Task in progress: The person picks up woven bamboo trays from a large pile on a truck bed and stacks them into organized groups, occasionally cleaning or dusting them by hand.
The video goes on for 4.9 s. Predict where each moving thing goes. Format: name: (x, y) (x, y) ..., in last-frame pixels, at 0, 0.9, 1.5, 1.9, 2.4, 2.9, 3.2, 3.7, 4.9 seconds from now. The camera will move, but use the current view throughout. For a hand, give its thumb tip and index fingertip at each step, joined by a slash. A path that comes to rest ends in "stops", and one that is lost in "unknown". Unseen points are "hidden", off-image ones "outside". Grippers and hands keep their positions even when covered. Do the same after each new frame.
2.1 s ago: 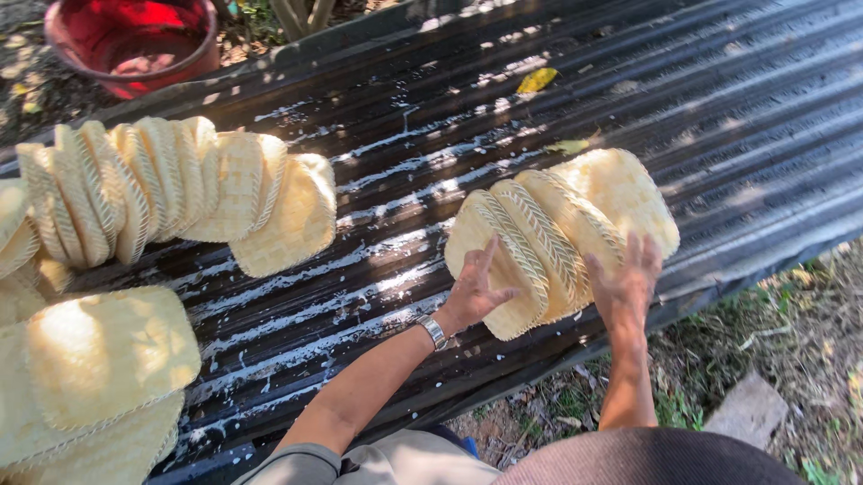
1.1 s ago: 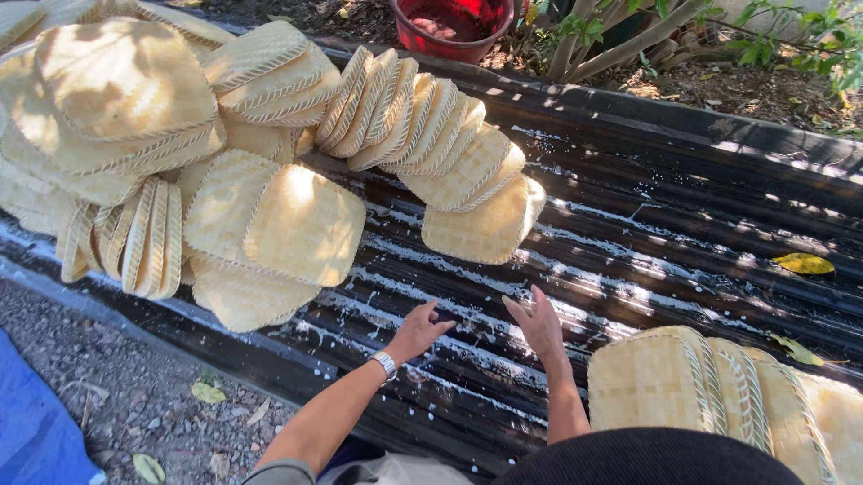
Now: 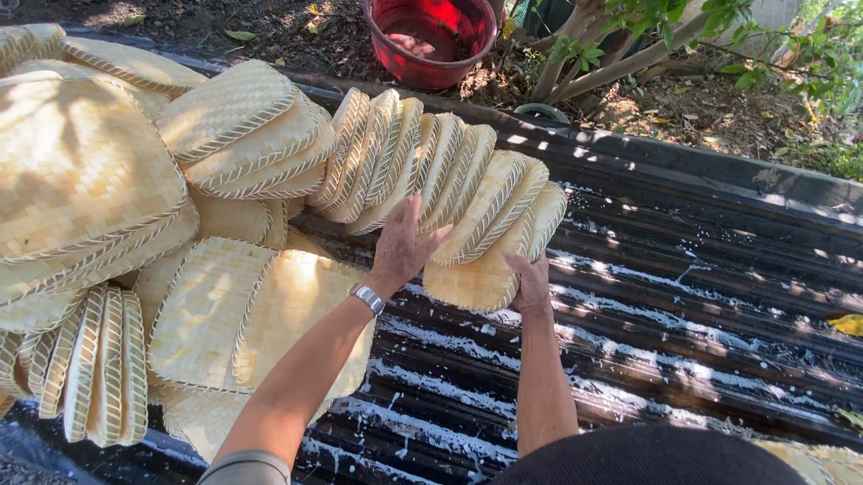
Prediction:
large bunch of woven bamboo trays: (479, 209) (470, 211) (502, 290) (450, 260) (453, 259) (457, 254) (446, 253) (451, 253) (462, 255)
woven bamboo tray: (485, 269) (463, 271) (529, 368) (479, 330) (492, 312) (514, 384) (599, 387) (759, 347) hidden
small woven bamboo tray: hidden hidden hidden hidden hidden (514, 264) (514, 264) (514, 264) (564, 305)
left hand: (442, 236)/(415, 198) (458, 230)/(431, 190) (479, 325)/(444, 264) (435, 287)/(404, 232) (439, 261)/(419, 227) (441, 256)/(423, 226) stops
right hand: (511, 259)/(515, 234) (488, 257)/(479, 243) (541, 344)/(526, 311) (493, 270)/(489, 264) (489, 316)/(523, 290) (524, 410)/(530, 415) (647, 434)/(650, 420) (817, 433)/(826, 417) (581, 329)/(619, 329)

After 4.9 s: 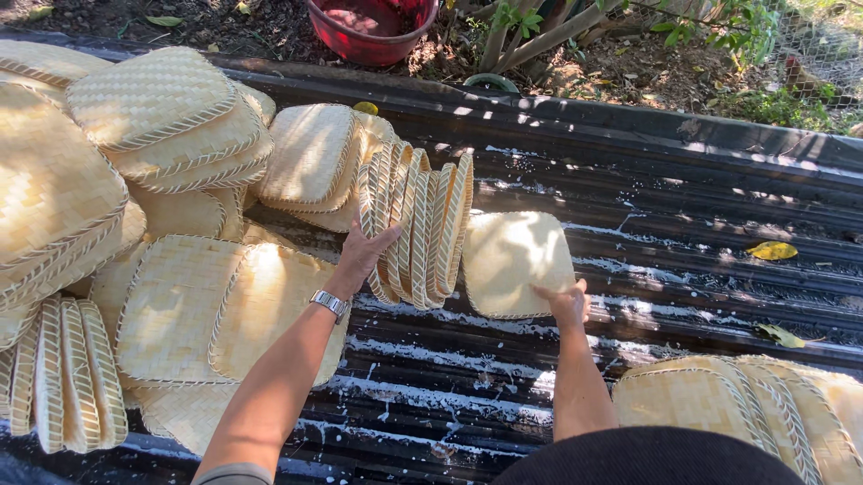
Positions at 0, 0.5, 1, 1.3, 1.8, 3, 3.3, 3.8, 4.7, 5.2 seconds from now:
large bunch of woven bamboo trays: (414, 226) (420, 225) (449, 230) (526, 219) (648, 207) (663, 241) (697, 232) (729, 260) stops
small woven bamboo tray: (516, 264) (468, 233) hidden hidden hidden hidden hidden hidden hidden hidden
small bunch of woven bamboo trays: (320, 160) (320, 160) (320, 160) (320, 160) (320, 160) (320, 160) (320, 160) (320, 160) (320, 160) (338, 145)
left hand: (399, 230)/(381, 203) (400, 230)/(383, 206) (449, 250)/(437, 217) (552, 257)/(540, 213) (745, 248)/(676, 191) (658, 262)/(642, 234) (680, 251)/(668, 237) (593, 272)/(577, 254) (323, 253)/(299, 225) (342, 170)/(303, 146)
right hand: (537, 286)/(572, 282) (471, 257)/(485, 238) (462, 288)/(483, 246) (556, 295)/(576, 255) (742, 281)/(738, 248) (766, 288)/(788, 261) (760, 306)/(775, 273) (697, 294)/(708, 260) (406, 199)/(418, 202) (382, 170)/(382, 171)

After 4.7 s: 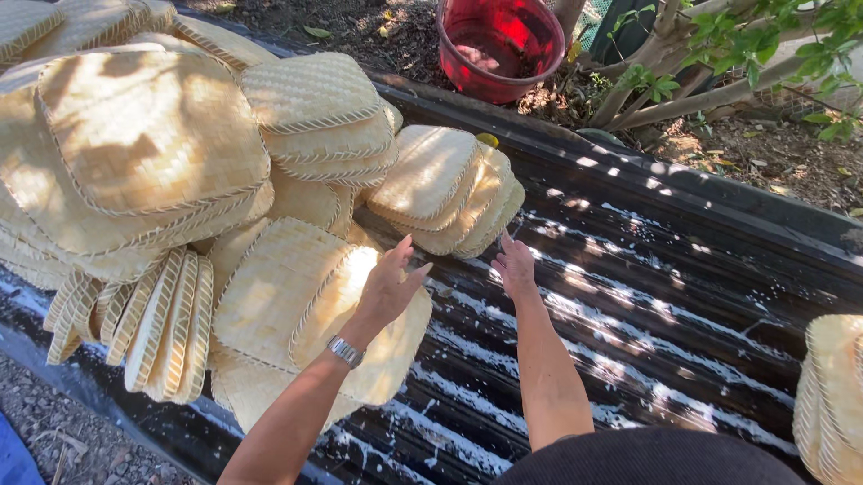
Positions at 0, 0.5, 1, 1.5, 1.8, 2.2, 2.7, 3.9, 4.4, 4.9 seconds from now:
small bunch of woven bamboo trays: (445, 189) (452, 167) (462, 176) (510, 243) (532, 239) (704, 278) (759, 336) (770, 317) stops
pair of woven bamboo trays: (317, 307) (317, 307) (317, 307) (317, 307) (317, 307) (317, 307) (317, 307) (317, 307) (317, 307) (362, 278)
left hand: (424, 272)/(407, 238) (454, 193)/(420, 162) (451, 204)/(439, 182) (505, 264)/(501, 242) (549, 280)/(547, 255) (786, 348)/(738, 288) (805, 425)/(815, 359) (549, 372)/(524, 329) (294, 331)/(253, 312) (309, 276)/(264, 257)
right hand: (505, 235)/(511, 240) (490, 202)/(486, 202) (469, 198)/(483, 179) (524, 260)/(553, 234) (566, 279)/(566, 266) (789, 337)/(776, 320) outside (703, 410)/(735, 391) (423, 333)/(443, 324) (407, 312)/(414, 310)

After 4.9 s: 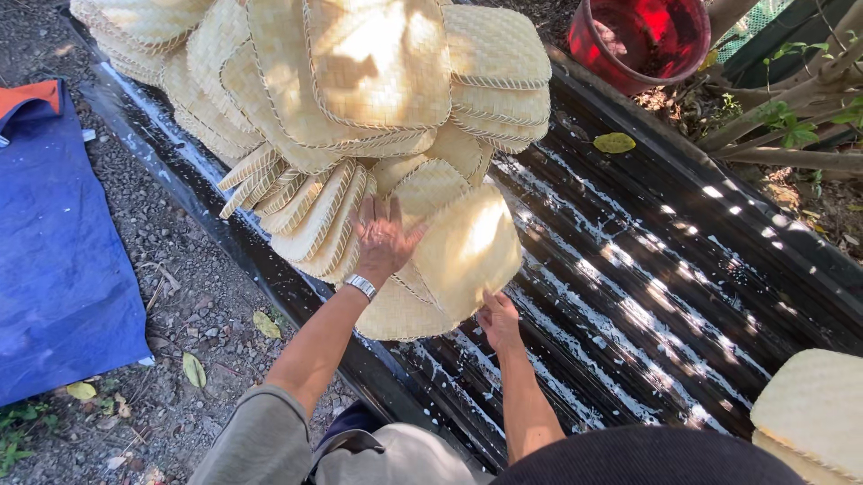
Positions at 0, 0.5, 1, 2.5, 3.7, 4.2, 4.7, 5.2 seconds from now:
pair of woven bamboo trays: (456, 242) (461, 229) (485, 305) (568, 329) outside stops
pale woven bamboo tray: hidden hidden (406, 219) (406, 219) (425, 244) (613, 365) (678, 419) (682, 440)
left hand: (424, 227)/(390, 194) (434, 235)/(395, 198) (404, 309)/(398, 292) (380, 298)/(350, 273) (388, 280)/(398, 267) (560, 366)/(556, 342) (599, 407)/(601, 379) (597, 420)/(601, 388)
right hand: (485, 289)/(486, 288) (483, 261)/(484, 258) (530, 326)/(538, 306) (597, 353)/(614, 328) outside (662, 445)/(707, 406) (691, 447)/(738, 409) (696, 396)/(742, 367)

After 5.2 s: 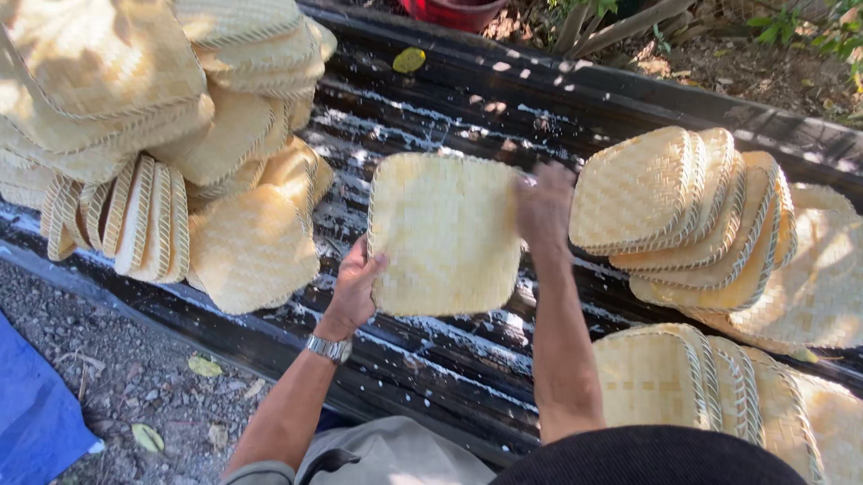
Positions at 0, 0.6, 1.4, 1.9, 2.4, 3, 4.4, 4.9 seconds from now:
pale woven bamboo tray: (445, 234) (390, 212) (379, 202) (497, 227) (633, 183) (650, 188) stops
bunch of wide woven bamboo trays: (105, 57) (105, 57) (105, 57) (105, 57) (105, 57) (105, 57) (200, 107) (174, 116)
left hand: (383, 255)/(389, 232) (318, 228)/(329, 206) (294, 197)/(313, 188) (326, 263)/(335, 258) (265, 320)/(268, 316) (215, 278)/(204, 268) (95, 130)/(121, 151) (139, 128)/(116, 139)
right hand: (486, 208)/(508, 167) (437, 191)/(474, 165) (427, 255)/(444, 247) (516, 256)/(522, 256) (644, 212)/(684, 200) (377, 260)/(389, 254) (288, 91)/(283, 91) (215, 104)/(236, 94)

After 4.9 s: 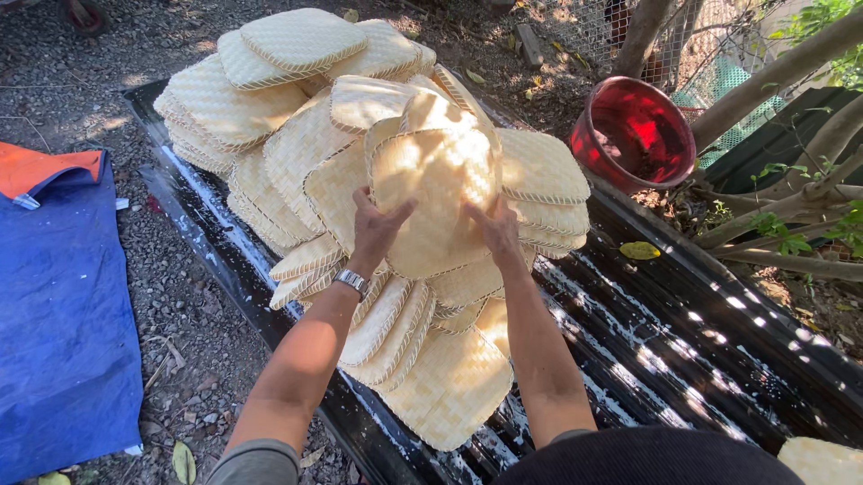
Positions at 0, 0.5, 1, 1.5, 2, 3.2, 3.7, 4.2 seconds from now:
bunch of wide woven bamboo trays: (434, 199) (439, 206) (454, 279) (591, 461) outside outside outside outside
left hand: (409, 203)/(370, 190) (415, 200)/(399, 186) (420, 293)/(412, 257) (520, 468)/(538, 410) outside/(588, 450) (496, 476)/(484, 439) (471, 471)/(465, 447) (430, 430)/(423, 404)
right hand: (474, 207)/(485, 198) (481, 215)/(501, 207) (499, 303)/(500, 283) outside outside outside outside outside

